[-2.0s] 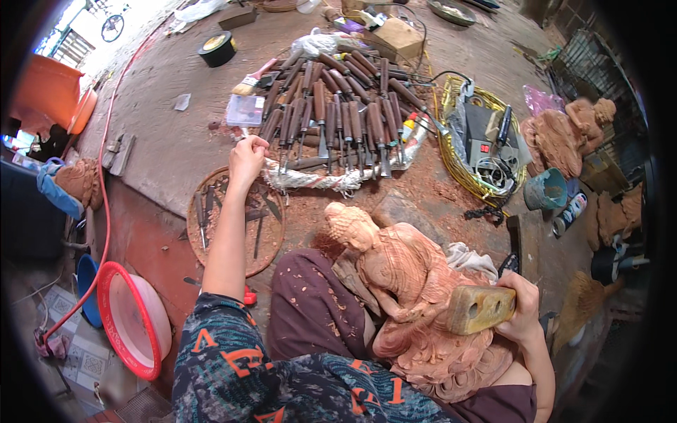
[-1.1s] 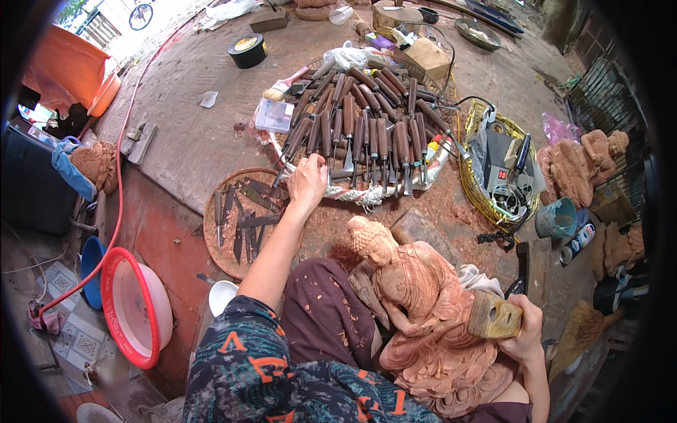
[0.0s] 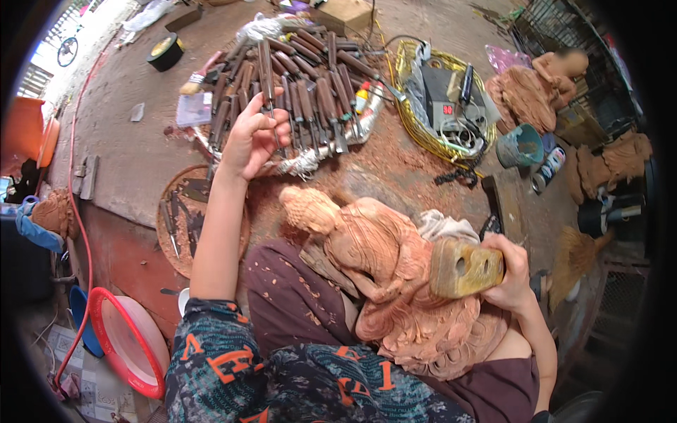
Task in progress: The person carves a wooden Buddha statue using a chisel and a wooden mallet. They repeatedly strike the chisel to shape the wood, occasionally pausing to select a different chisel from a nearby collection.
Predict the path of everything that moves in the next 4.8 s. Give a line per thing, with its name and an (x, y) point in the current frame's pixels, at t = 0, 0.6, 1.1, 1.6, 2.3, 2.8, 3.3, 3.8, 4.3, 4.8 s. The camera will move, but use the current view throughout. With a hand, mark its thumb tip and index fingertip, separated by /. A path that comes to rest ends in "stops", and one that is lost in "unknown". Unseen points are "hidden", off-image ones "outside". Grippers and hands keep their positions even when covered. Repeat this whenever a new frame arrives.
long wooden mallet with holes: (470, 269) (548, 268) (540, 301) (522, 317) (503, 307) (523, 317) (515, 308) (521, 305) (525, 292) (532, 294)
narrow chisel with dark wooden handle: (271, 104) (425, 264) (421, 265) (418, 269) (409, 271) (413, 273) (412, 269) (411, 268) (416, 253) (416, 253)
left hand: (273, 115)/(282, 89) (455, 298)/(479, 274) (452, 289)/(476, 271) (445, 295)/(461, 280) (439, 295)/(452, 285) (441, 300)/(459, 283) (438, 299)/(455, 282) (437, 299)/(453, 281) (451, 276)/(465, 248) (454, 283)/(474, 245)
right hand: (467, 275)/(482, 251) (499, 258)/(518, 245) (495, 266)/(513, 257) (498, 268)/(511, 264) (498, 269)/(510, 264) (496, 270)/(511, 267) (501, 274)/(513, 269) (504, 273)/(514, 270) (497, 273)/(512, 268) (497, 268)/(511, 263)

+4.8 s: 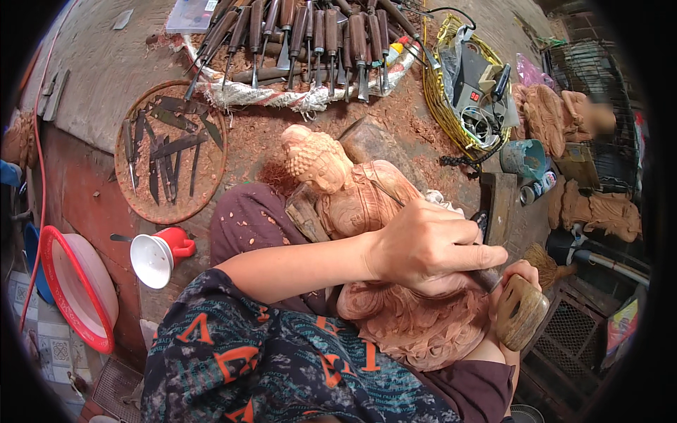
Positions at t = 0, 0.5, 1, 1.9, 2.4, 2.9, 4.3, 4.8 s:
long wooden mallet with holes: (520, 309) (507, 322) (502, 337) (507, 306) (503, 283) (491, 281) (493, 257) (490, 257)
narrow chisel with dark wooden handle: (439, 241) (430, 262) (425, 264) (434, 257) (390, 103) (286, 21) hidden hidden
left hand: (470, 284)/(504, 252) (449, 301)/(467, 291) (444, 300)/(457, 289) (458, 298)/(482, 274) (430, 104)/(433, 52) (307, 26)/(306, 4) (234, 50)/(232, 42) (247, 72)/(242, 47)
right hand: (493, 273)/(508, 272) (491, 276)/(506, 275) (493, 279)/(509, 279) (486, 270)/(503, 267) (479, 268)/(497, 267) (470, 274)/(492, 261) stops

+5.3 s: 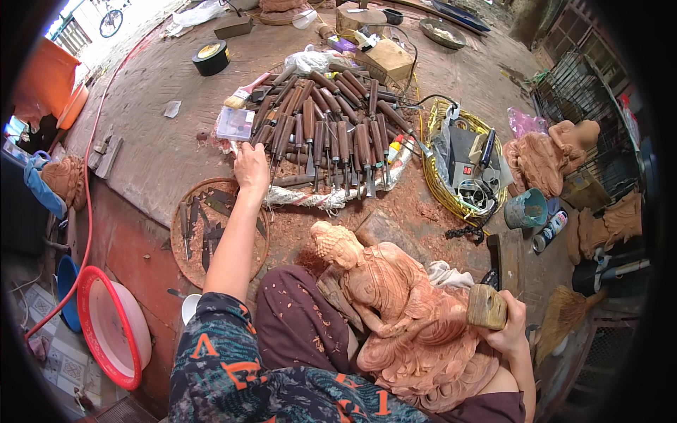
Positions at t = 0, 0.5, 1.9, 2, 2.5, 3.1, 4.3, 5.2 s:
long wooden mallet with holes: (488, 308) (487, 308) (485, 311) (492, 301) (544, 301) (546, 353) (534, 365) (561, 299)
gouge with thick brown wooden handle: hidden hidden (364, 80) (360, 148) (438, 309) (426, 308) (424, 299) (432, 274)
left hand: (257, 151)/(258, 150) (273, 152)/(271, 143) (368, 68)/(371, 68) (369, 107)/(382, 95) (461, 355)/(482, 319) (451, 367)/(463, 326) (450, 358)/(446, 316) (471, 315)/(456, 279)
right hand: (471, 325)/(490, 305) (471, 324)/(489, 304) (471, 329)/(491, 304) (473, 326)/(492, 300) (500, 319)/(519, 299) (491, 341)/(516, 317) (502, 326)/(516, 321) (514, 319)/(548, 277)

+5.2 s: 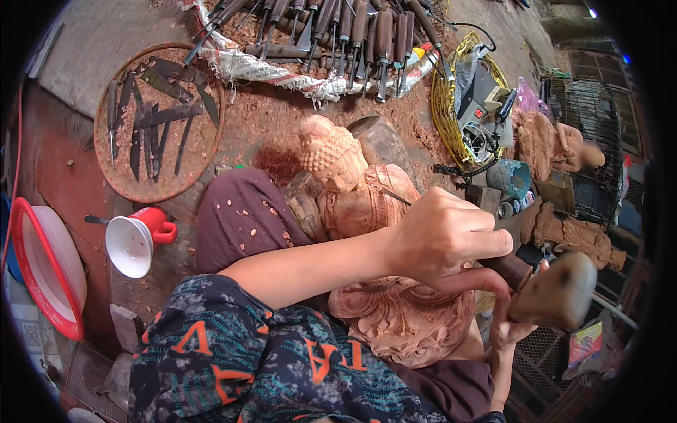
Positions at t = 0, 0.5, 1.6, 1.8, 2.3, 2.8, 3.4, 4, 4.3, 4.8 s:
long wooden mallet with holes: (548, 296) (558, 260) (544, 258) (542, 251) (547, 268) (465, 342) (445, 370) (444, 366) (433, 369) (430, 377)
gouge with thick brown wooden handle: (460, 233) (462, 214) (461, 210) (462, 207) (462, 223) (378, 270) (379, 264) (376, 268) (374, 264) (372, 264)
left hand: (497, 298)/(488, 249) (511, 261)/(506, 213) (509, 254)/(511, 207) (507, 259)/(515, 209) (501, 269)/(512, 236) (410, 326)/(400, 318) (416, 310)/(398, 298) (392, 319)/(381, 297) (393, 312)/(382, 295) (393, 299)/(381, 292)
right hand: (501, 293)/(542, 268) (512, 271)/(530, 260) (501, 274)/(515, 264) (503, 273)/(519, 263) (500, 278)/(531, 255) (468, 292)/(493, 283) (452, 330)/(460, 323) (451, 334)/(462, 325) (452, 329)/(457, 324) (448, 338)/(452, 333)

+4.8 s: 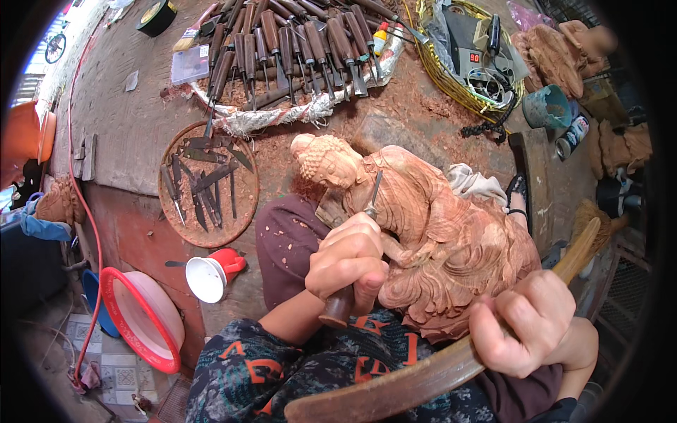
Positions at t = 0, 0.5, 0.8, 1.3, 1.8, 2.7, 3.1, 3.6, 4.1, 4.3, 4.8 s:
long wooden mallet with holes: (460, 362) (454, 341) (451, 326) (444, 347) (442, 360) (443, 334) (448, 328) (529, 321) (526, 317) (532, 322) (510, 308)
gouge with thick brown wooden handle: (359, 241) (357, 240) (350, 240) (346, 242) (343, 241) (357, 244) (361, 248) (410, 246) (418, 245) stops
left hand: (386, 271)/(381, 268) (386, 277)/(383, 267) (387, 277)/(386, 257) (366, 281)/(374, 259) (368, 270)/(374, 248) (391, 284)/(385, 265) (405, 305)/(397, 278) (456, 280)/(436, 271) (460, 275)/(442, 270) (467, 272)/(447, 268) (459, 275)/(441, 269)
right hand: (485, 313)/(479, 304) (481, 302)/(465, 306) (483, 292)/(466, 289) (464, 300)/(456, 303) (468, 320)/(457, 308) (462, 300)/(456, 298) (462, 308)/(456, 297) (520, 256)/(538, 254) (518, 254)/(532, 261) (521, 260)/(536, 269) (521, 250)/(528, 255)

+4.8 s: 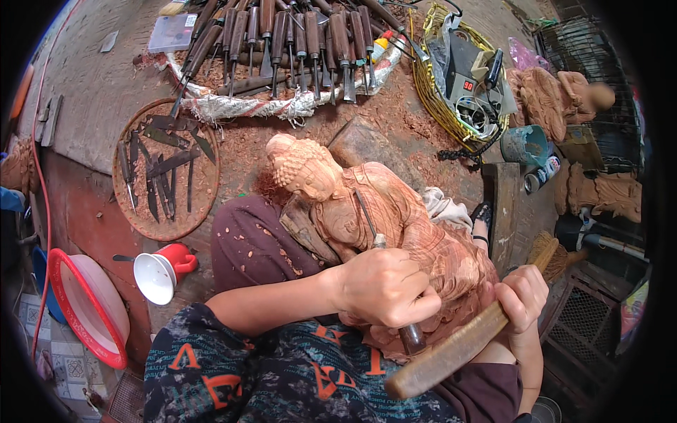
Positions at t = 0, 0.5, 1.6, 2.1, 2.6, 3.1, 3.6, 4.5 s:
long wooden mallet with holes: (474, 335) (485, 344) (482, 331) (456, 332) (442, 311) (442, 312) (437, 304) (436, 311)
gouge with thick brown wooden handle: (389, 269) (396, 264) (378, 261) (222, 52) (261, 48) hidden hidden hidden
thin chisel with reddish-brown wooden handle: hidden hidden hidden hidden hidden hidden (197, 63) (273, 162)
left hand: (427, 301)/(410, 295) (436, 298)/(417, 291) (428, 305)/(401, 297) (246, 20)/outside (287, 49)/(283, 21) (228, 40)/(231, 33) (198, 68)/(201, 66) (241, 145)/(262, 129)
right hand: (488, 281)/(498, 289) (499, 285)/(510, 292) (486, 281)/(500, 282) (449, 303)/(467, 290) (450, 299)/(447, 292) (448, 298)/(444, 288) (447, 304)/(446, 286) (448, 298)/(447, 286)

